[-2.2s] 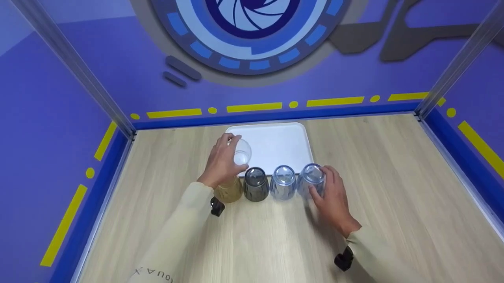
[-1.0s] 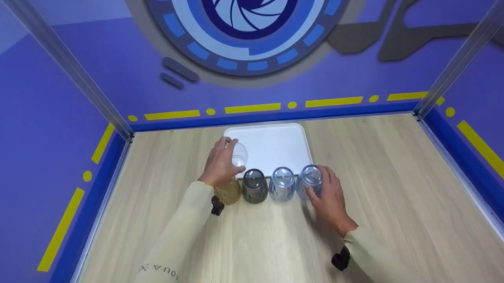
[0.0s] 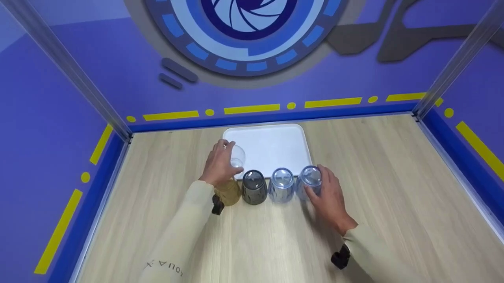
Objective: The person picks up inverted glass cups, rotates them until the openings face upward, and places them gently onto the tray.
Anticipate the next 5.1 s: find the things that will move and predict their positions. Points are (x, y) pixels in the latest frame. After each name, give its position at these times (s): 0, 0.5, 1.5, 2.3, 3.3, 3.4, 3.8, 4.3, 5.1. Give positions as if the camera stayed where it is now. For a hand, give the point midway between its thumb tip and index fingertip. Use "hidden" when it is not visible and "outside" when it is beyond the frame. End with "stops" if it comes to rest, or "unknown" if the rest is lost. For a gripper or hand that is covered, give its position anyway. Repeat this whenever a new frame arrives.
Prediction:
left hand: (242, 158) (240, 158) (239, 156) (239, 156) (248, 156) (249, 156) (252, 157) (257, 158) (263, 160)
right hand: (314, 179) (314, 177) (313, 178) (313, 178) (320, 174) (320, 174) (323, 175) (325, 174) (327, 173)

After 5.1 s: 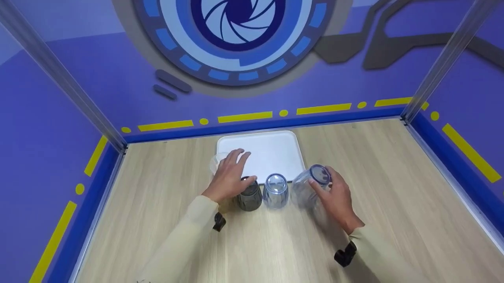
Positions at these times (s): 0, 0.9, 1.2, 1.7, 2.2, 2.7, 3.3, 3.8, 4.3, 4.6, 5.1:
left hand: (256, 167) (270, 170) unknown
right hand: (319, 177) (326, 178) (328, 178) (326, 178) (328, 176) (325, 172) (326, 172) (331, 171) stops

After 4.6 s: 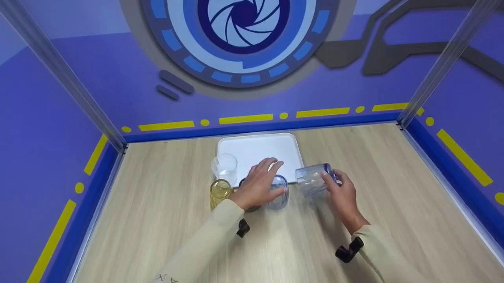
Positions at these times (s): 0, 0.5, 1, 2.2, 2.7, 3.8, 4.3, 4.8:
left hand: (287, 178) (291, 179) (293, 180) (298, 181) (300, 180) (304, 181) stops

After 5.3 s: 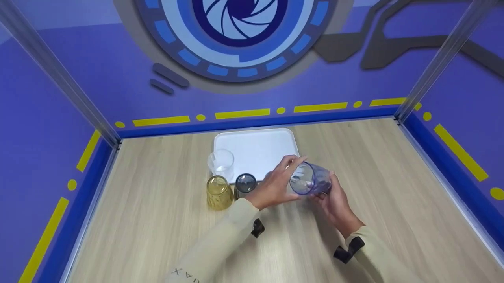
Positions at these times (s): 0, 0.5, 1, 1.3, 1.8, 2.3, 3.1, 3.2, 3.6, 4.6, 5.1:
blue tinted glass cup: (310, 178) (309, 179) (310, 180) (310, 180) (310, 178) (308, 174) (305, 167) (305, 167) (302, 164) (297, 160) (297, 160)
left hand: (308, 180) (310, 181) (310, 182) (310, 182) (310, 179) (308, 176) (305, 170) (305, 169) (302, 166) (301, 162) (300, 161)
right hand: (328, 175) (327, 175) (328, 176) (329, 176) (330, 176) (329, 177) (327, 179) (327, 179) (326, 181) (323, 184) (319, 185)

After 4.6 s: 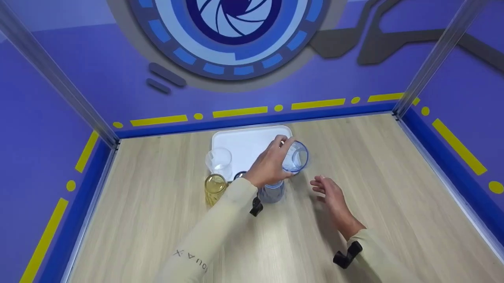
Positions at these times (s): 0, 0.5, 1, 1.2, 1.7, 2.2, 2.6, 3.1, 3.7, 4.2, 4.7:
right hand: (321, 180) (317, 181) (317, 183) (316, 184) (316, 186) stops

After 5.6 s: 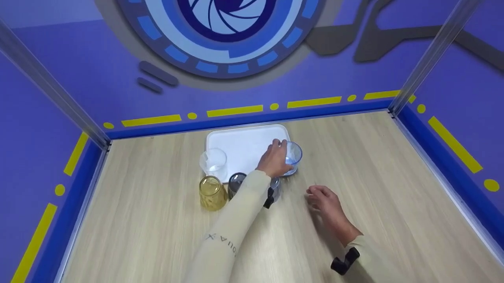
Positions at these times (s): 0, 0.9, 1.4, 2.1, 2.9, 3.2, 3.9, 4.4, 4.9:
left hand: (292, 156) (290, 156) (288, 156) (284, 163) (281, 183) (278, 184) stops
right hand: (313, 190) (313, 190) (310, 190) (306, 189) (302, 187) (301, 186) (299, 185) stops

